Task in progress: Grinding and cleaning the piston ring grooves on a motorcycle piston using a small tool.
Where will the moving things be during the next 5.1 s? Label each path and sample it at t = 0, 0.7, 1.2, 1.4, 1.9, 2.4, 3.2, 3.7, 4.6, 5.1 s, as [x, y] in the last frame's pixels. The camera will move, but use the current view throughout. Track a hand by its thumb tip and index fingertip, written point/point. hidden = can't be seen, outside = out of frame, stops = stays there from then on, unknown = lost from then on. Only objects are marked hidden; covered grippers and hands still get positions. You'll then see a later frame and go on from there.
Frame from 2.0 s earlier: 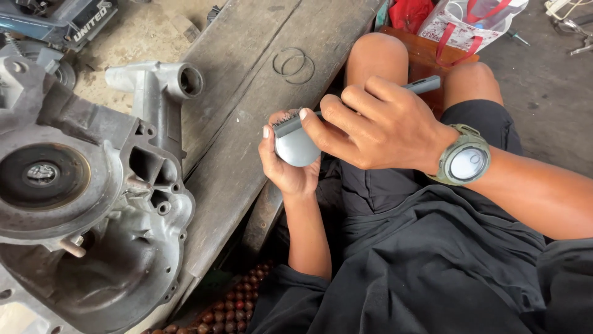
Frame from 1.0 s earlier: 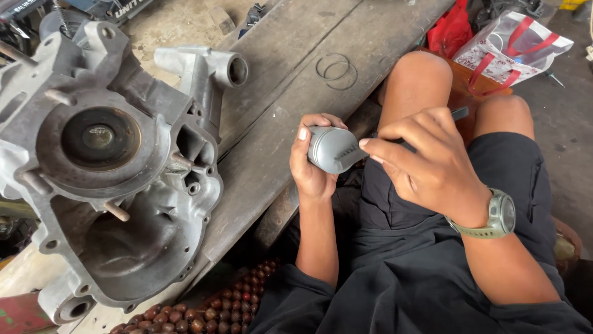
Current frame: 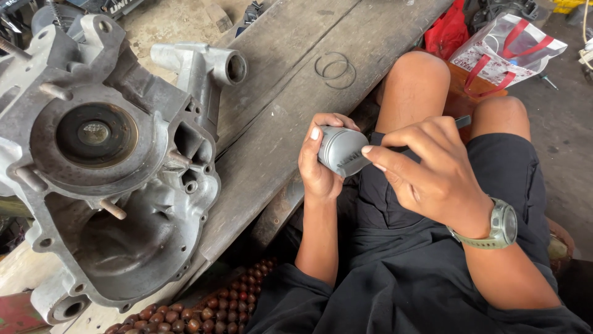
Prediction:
silver motorcycle piston: [341, 150] [410, 112] [520, 26] [524, 16] [510, 8] [502, 11] [456, 40] [447, 41] [415, 46] [410, 47]
small dark wire brush: [394, 148] [501, 115] outside outside outside [560, 9] outside [507, 11] [470, 6] outside
left hand: [316, 131]/[338, 125] [380, 92]/[408, 84] [508, 46]/[515, 7] [515, 32]/outside [515, 35]/outside [503, 35]/outside [463, 60]/[453, 22] [455, 59]/[443, 23] [428, 64]/[405, 32] [425, 62]/[398, 35]
right hand: [382, 155]/[369, 147] [482, 127]/[468, 113] outside outside outside [557, 23]/[552, 2] [519, 13]/outside [498, 25]/[491, 11] [467, 24]/[453, 15] [461, 17]/[446, 10]

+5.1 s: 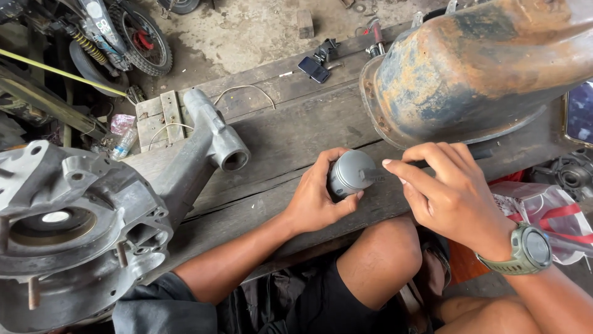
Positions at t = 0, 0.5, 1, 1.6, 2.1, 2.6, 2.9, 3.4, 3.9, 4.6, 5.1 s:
silver motorcycle piston: [351, 173] [351, 179] [355, 185] [353, 187] [354, 187] [355, 189] [359, 192] stops
small dark wire brush: [420, 164] [401, 179] [417, 166] [401, 186] [414, 175] [428, 172] [427, 173] [423, 175] [407, 185] [404, 181] [404, 177]
left hand: [357, 199]/[347, 152] [356, 204]/[348, 155] [358, 212]/[355, 161] [358, 210]/[355, 162] [358, 212]/[355, 163] [359, 214]/[358, 165] [360, 219]/[361, 169] [363, 219]/[363, 171] [362, 216]/[363, 169] stops
right hand: [408, 180]/[388, 167] [395, 193]/[372, 180] [407, 184]/[384, 170] [396, 197]/[375, 185] [405, 191]/[385, 179] [420, 187]/[397, 173] [416, 189]/[394, 178] [415, 190]/[393, 175] [405, 199]/[384, 185] [399, 193]/[377, 181] [400, 191]/[378, 178]

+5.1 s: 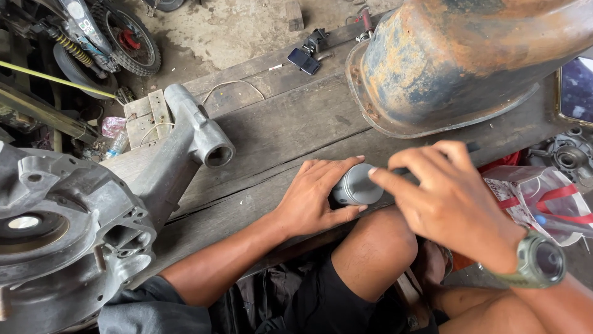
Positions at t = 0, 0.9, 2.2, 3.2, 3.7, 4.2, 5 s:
small dark wire brush: [404, 171] [420, 157] [424, 161] [429, 166] [419, 179] [418, 170] [420, 181]
right hand: [401, 185]/[377, 172] [413, 175]/[387, 161] [419, 180]/[392, 161] [421, 191]/[392, 169] [416, 200]/[384, 180] [410, 194]/[381, 171] [417, 197]/[389, 179]

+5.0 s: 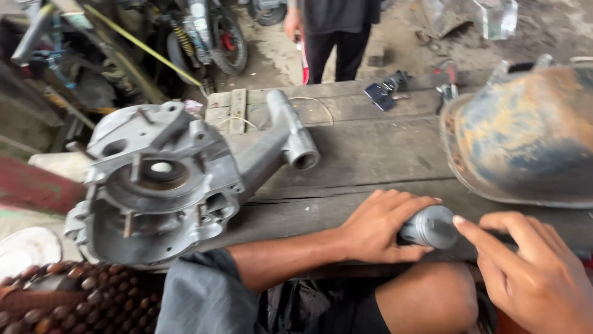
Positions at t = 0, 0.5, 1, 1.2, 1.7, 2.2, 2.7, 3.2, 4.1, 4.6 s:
small dark wire brush: [498, 234] [512, 225] [499, 226] [508, 221] [505, 221] [485, 225] [501, 213] [484, 225] [494, 214] [486, 221]
right hand: [489, 249]/[464, 224] [502, 242]/[473, 215] [493, 246]/[463, 219] [501, 240]/[472, 214] [498, 244]/[467, 217] [481, 245]/[452, 222] [493, 236]/[460, 213] [462, 241]/[445, 218] [476, 234]/[458, 210] [470, 238]/[450, 215]

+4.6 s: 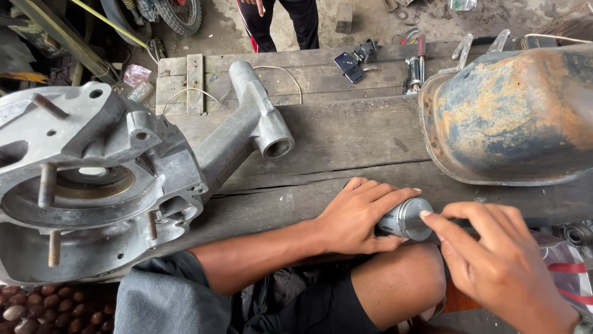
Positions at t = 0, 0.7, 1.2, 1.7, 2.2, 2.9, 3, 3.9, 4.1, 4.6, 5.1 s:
small dark wire brush: [467, 223] [459, 221] [479, 215] [461, 224] [481, 214] [477, 217] [469, 220] [480, 210] [464, 221] [478, 212] [465, 220]
right hand: [448, 239]/[431, 216] [445, 237]/[427, 213] [456, 228]/[439, 203] [444, 237]/[426, 214] [455, 228]/[439, 205] [451, 232]/[435, 207] [449, 235]/[433, 210] [457, 226]/[438, 206] [448, 234]/[428, 211] [459, 229]/[439, 207] [450, 232]/[430, 210]

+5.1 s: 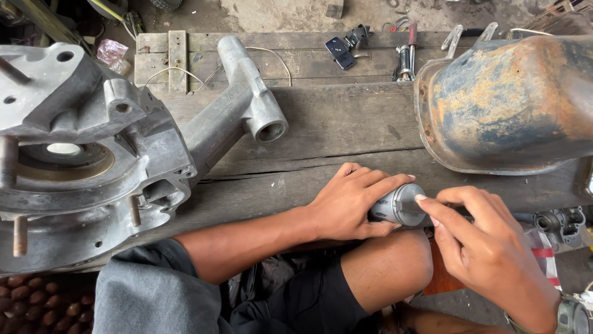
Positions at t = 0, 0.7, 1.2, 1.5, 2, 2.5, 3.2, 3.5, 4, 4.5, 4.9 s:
small dark wire brush: [461, 211] [459, 210] [470, 206] [462, 210] [472, 206] [458, 209] [455, 209] [468, 208] [460, 209] [473, 207] [471, 206]

